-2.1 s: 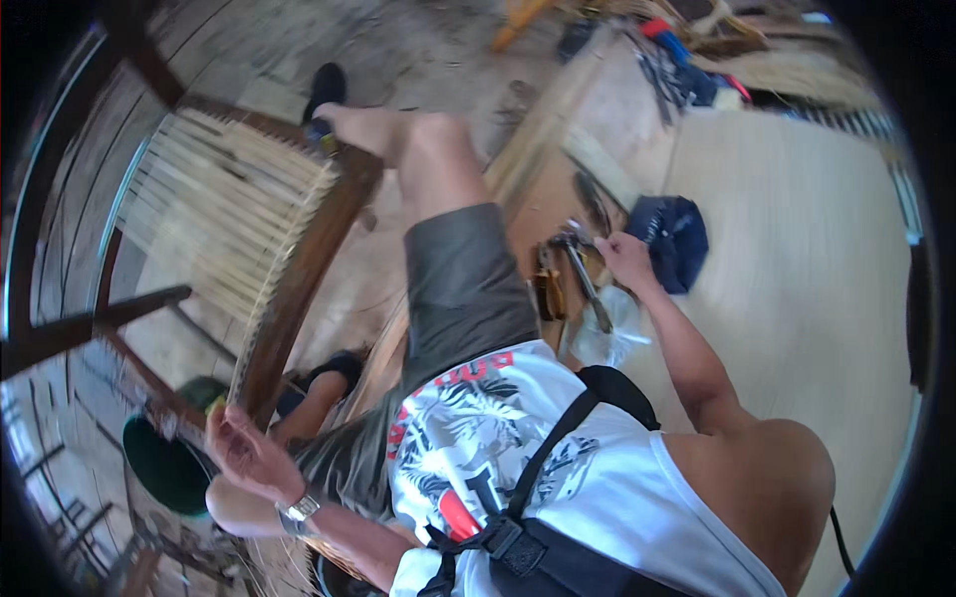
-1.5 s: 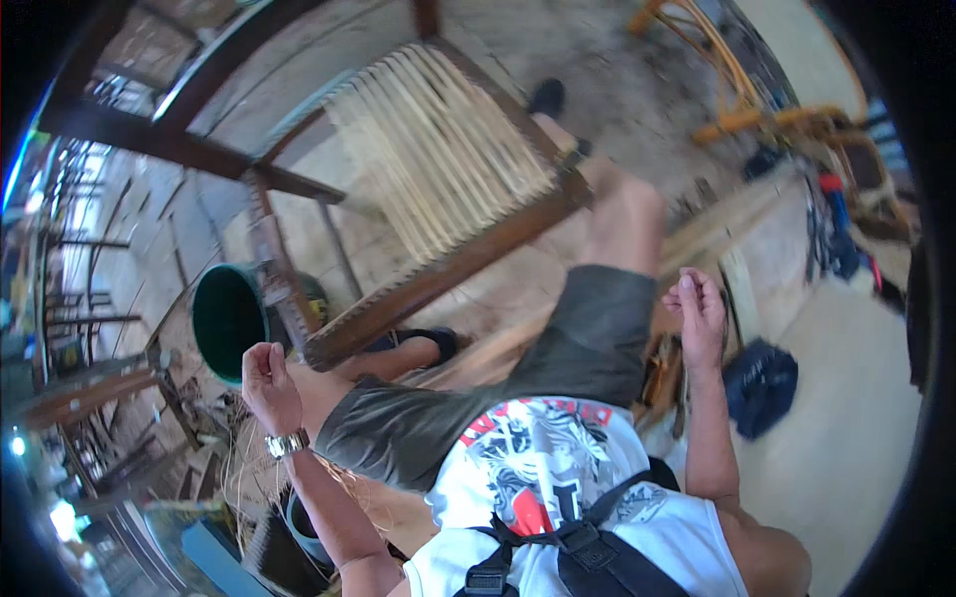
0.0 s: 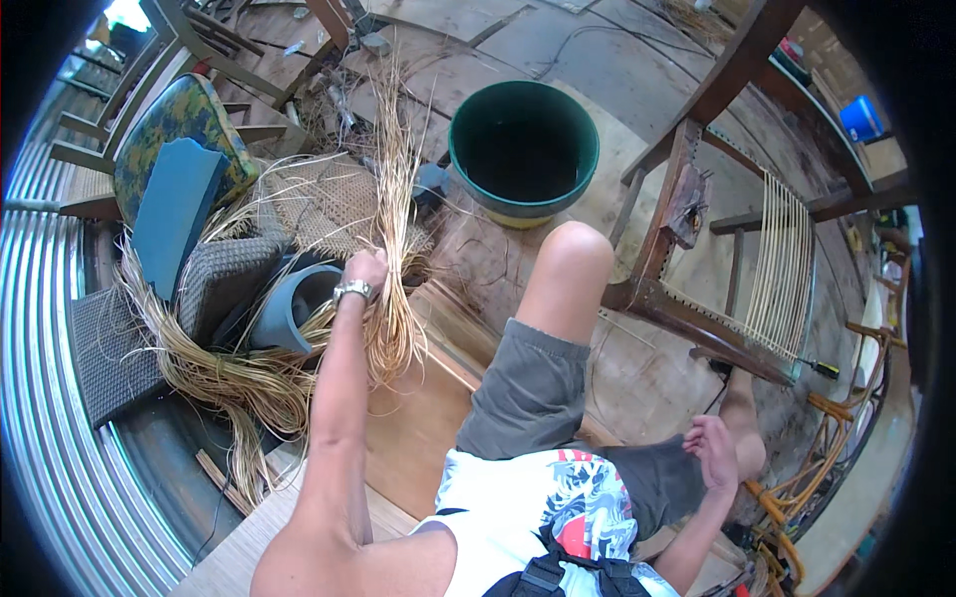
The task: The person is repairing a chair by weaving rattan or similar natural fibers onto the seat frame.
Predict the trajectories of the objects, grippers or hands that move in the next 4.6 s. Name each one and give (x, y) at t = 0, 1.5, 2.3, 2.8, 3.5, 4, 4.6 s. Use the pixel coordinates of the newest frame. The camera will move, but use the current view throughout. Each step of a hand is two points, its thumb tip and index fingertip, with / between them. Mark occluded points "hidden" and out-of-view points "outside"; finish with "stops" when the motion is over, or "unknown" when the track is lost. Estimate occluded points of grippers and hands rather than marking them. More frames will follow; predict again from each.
left hand: (386, 247)/(372, 264) (416, 259)/(419, 261) (417, 261)/(410, 263) (411, 254)/(419, 264) (403, 255)/(417, 268) (404, 257)/(414, 266) (395, 249)/(399, 269)
right hand: (716, 420)/(702, 422) (462, 323)/(466, 315) (440, 358)/(447, 354) (448, 343)/(454, 343) (454, 330)/(450, 322) (455, 333)/(451, 328) (443, 344)/(444, 343)

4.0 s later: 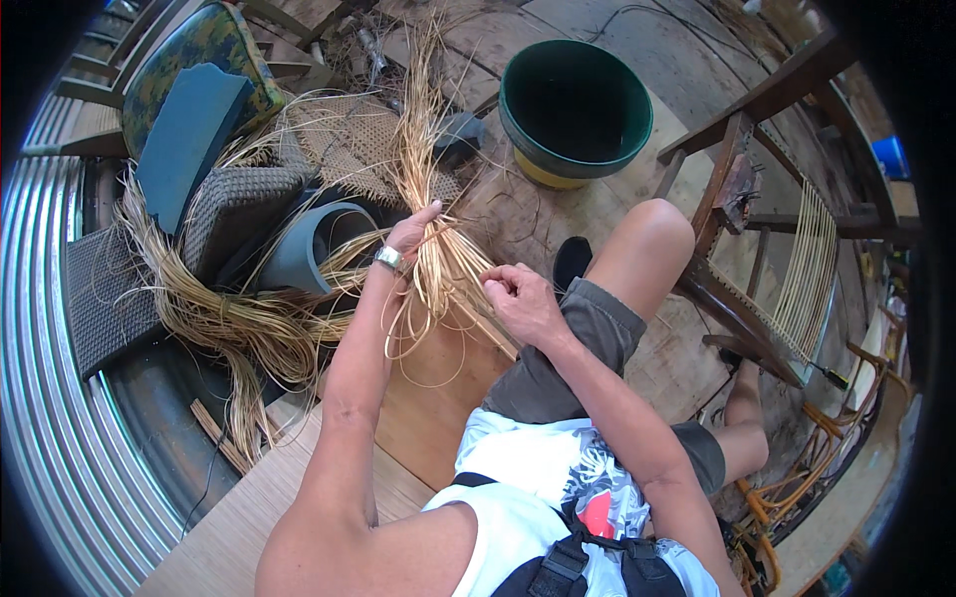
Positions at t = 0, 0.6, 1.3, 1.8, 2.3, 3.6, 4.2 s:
small looped bundle of rattan strips: (427, 218) (425, 214) (418, 215) (391, 207) (409, 226) stops
single long rattan strip: hidden hidden (474, 278) (603, 354) hidden (689, 317) (657, 276)
left hand: (437, 202)/(446, 213) (429, 193)/(432, 214) (423, 199)/(428, 214) (394, 192)/(395, 198) (378, 219)/(352, 231) (503, 93)/(476, 82) (484, 73)/(462, 63)
right hand: (493, 285)/(487, 280) (479, 295)/(479, 295) (486, 297)/(490, 296) (703, 437)/(707, 432) (797, 535)/(804, 531) (747, 454)/(747, 462) (750, 492)/(749, 503)

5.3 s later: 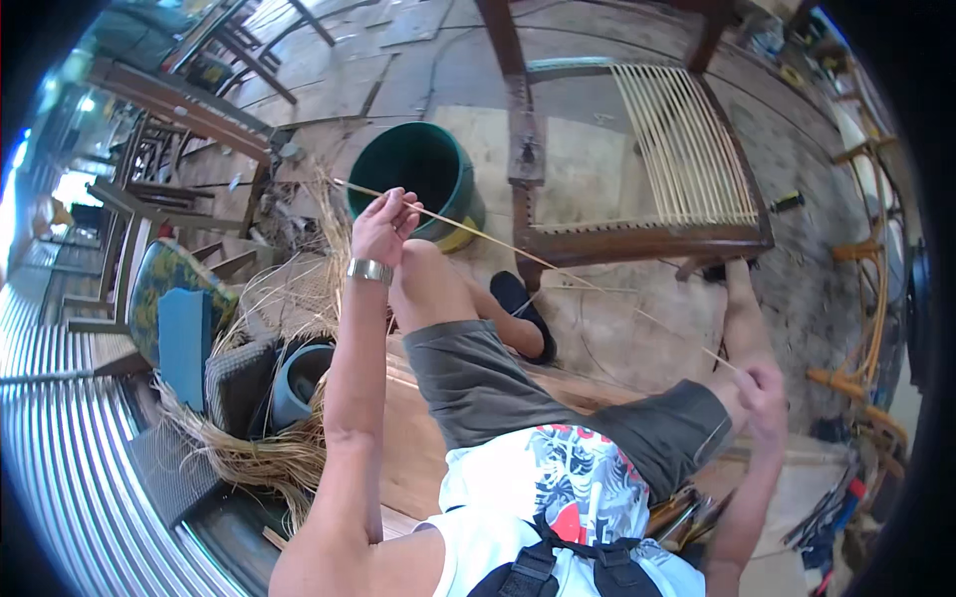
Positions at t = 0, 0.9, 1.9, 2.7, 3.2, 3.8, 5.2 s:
single long rattan strip: (553, 269) (619, 269) (718, 293) (680, 303) (625, 317) (574, 239) (571, 233)
dark wooden chair with partly woven seat: (630, 152) (630, 152) (640, 160) (646, 182) stops
left hand: (394, 191)/(401, 190) (247, 145)/(253, 144) (486, 186)/(514, 193) (518, 280)/(528, 302) (410, 172)/(439, 136) (600, 304)/(607, 316) (303, 65)/(280, 88)
right hand: (736, 373)/(736, 380) (819, 413)/(818, 430) (738, 438)/(734, 432) (680, 387)/(670, 383) (716, 410)/(705, 412) (609, 309)/(600, 315) (714, 380)/(711, 389)

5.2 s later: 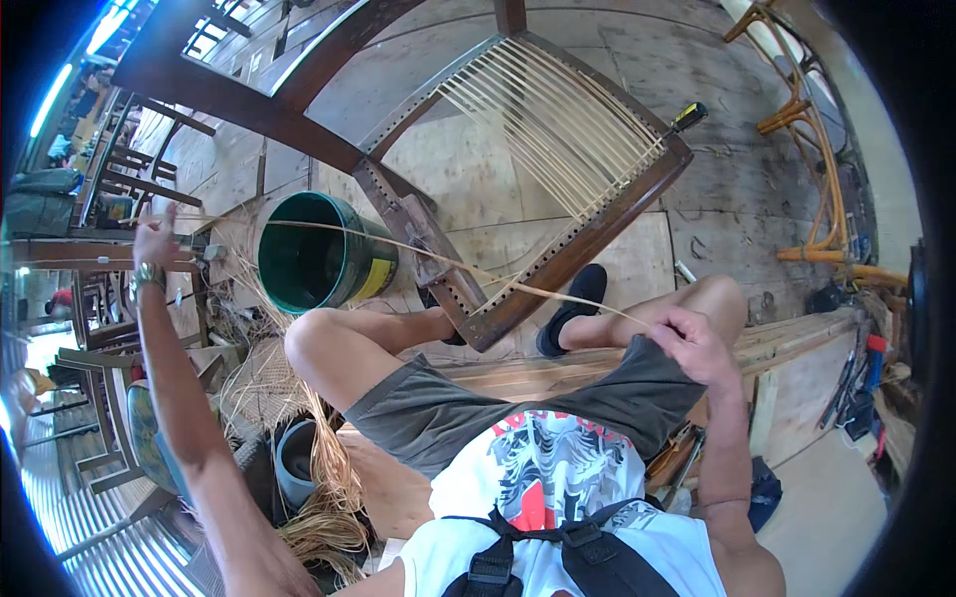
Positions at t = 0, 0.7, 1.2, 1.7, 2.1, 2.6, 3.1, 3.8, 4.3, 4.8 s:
single long rattan strip: (441, 258) (502, 302) (583, 243) (553, 303) (532, 255) (569, 228) (590, 287) (545, 305) (386, 274) (402, 306)
left hand: (174, 199)/(167, 225) (325, 272)/(341, 269) (310, 223)/(321, 215) (471, 274)/(479, 266) (298, 245)/(302, 235) (282, 230)/(287, 223) (475, 258)/(479, 256) (505, 265)/(509, 264) (121, 229)/(129, 219) (450, 355)/(450, 333)
right hand: (651, 330)/(653, 339) (685, 341)/(686, 345) (826, 291)/(843, 289) (615, 321)/(613, 326) (718, 285)/(722, 286) (797, 270)/(800, 272) (724, 306)/(737, 267) (573, 326)/(565, 336) (603, 330)/(598, 333) (502, 350)/(501, 345)

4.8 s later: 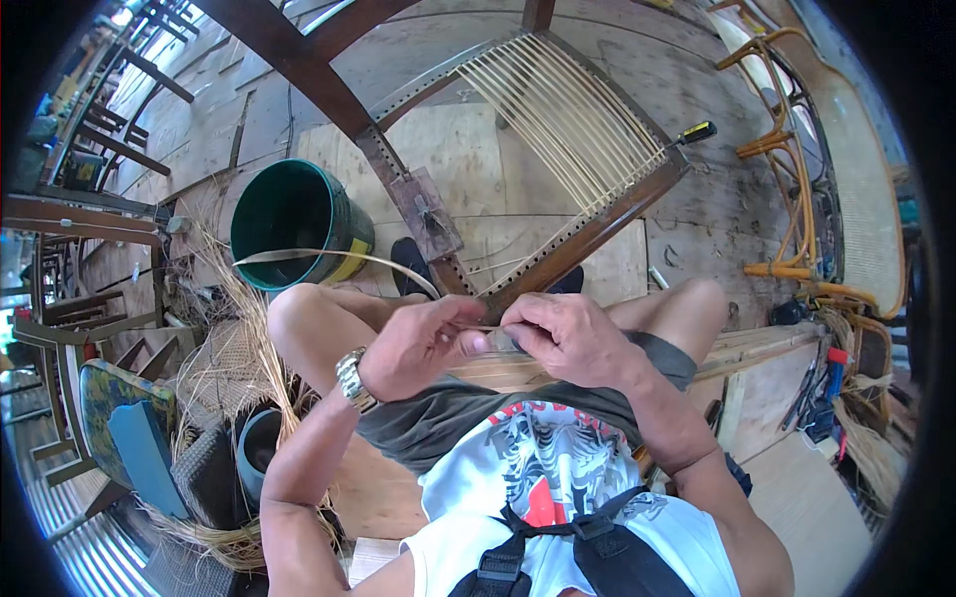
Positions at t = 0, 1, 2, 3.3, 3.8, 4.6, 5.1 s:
single long rattan strip: (418, 279) (486, 296) (523, 308) (575, 271) (516, 288) (479, 214) (425, 204)
small steel knife: hidden hidden (670, 449) (640, 331) (462, 216) (386, 145) (373, 149)
left hand: (469, 335)/(469, 312) (211, 125)/(220, 125) (493, 245)/(488, 241) (606, 354)/(605, 356) (489, 253)/(499, 250) (384, 151)/(408, 165) (376, 158)/(394, 165)
right hand: (524, 332)/(521, 327) (514, 323)/(507, 319) (548, 378)/(545, 356) (646, 340)/(649, 336) (533, 329)/(530, 331) (543, 275)/(542, 278) (457, 224)/(459, 226)

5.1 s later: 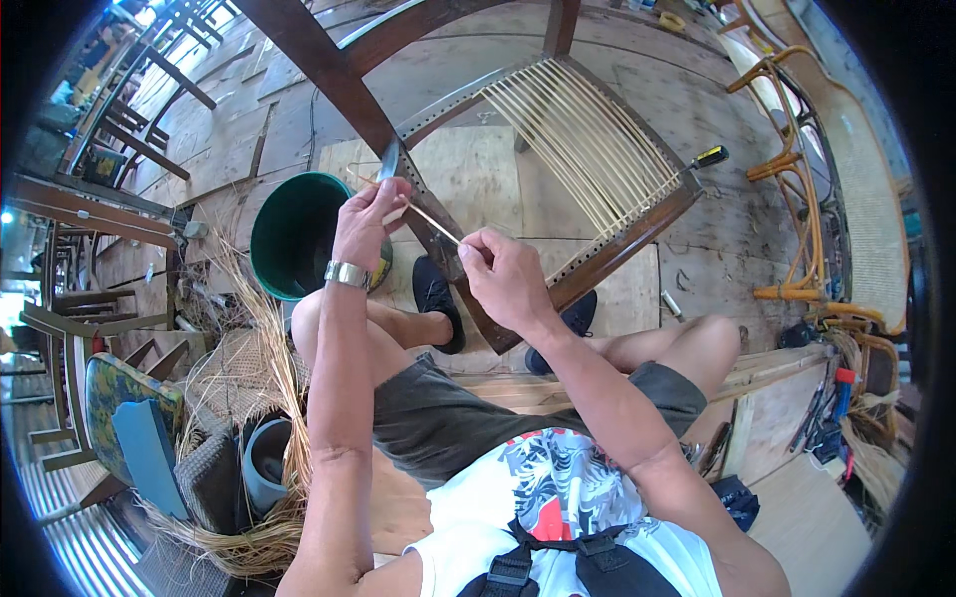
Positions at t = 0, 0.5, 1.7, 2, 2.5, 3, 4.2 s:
single long rattan strip: (436, 225) (427, 222) (437, 232) (429, 224) (426, 219) (422, 214) (492, 311)
small steel knife: (388, 170) (380, 176) (384, 233) (383, 251) (397, 244) (421, 241) (425, 235)
left hand: (390, 178)/(408, 186) (379, 175)/(390, 188) (381, 247)/(369, 228) (392, 268)/(389, 261) (398, 251)/(400, 246) (417, 242)/(413, 246) (423, 239)/(418, 246)
right hand: (466, 246)/(468, 248) (463, 255)/(468, 254) (471, 269)/(476, 270) (468, 271)/(471, 270) (465, 273)/(469, 277) (467, 269)/(472, 279) (562, 361)/(572, 339)

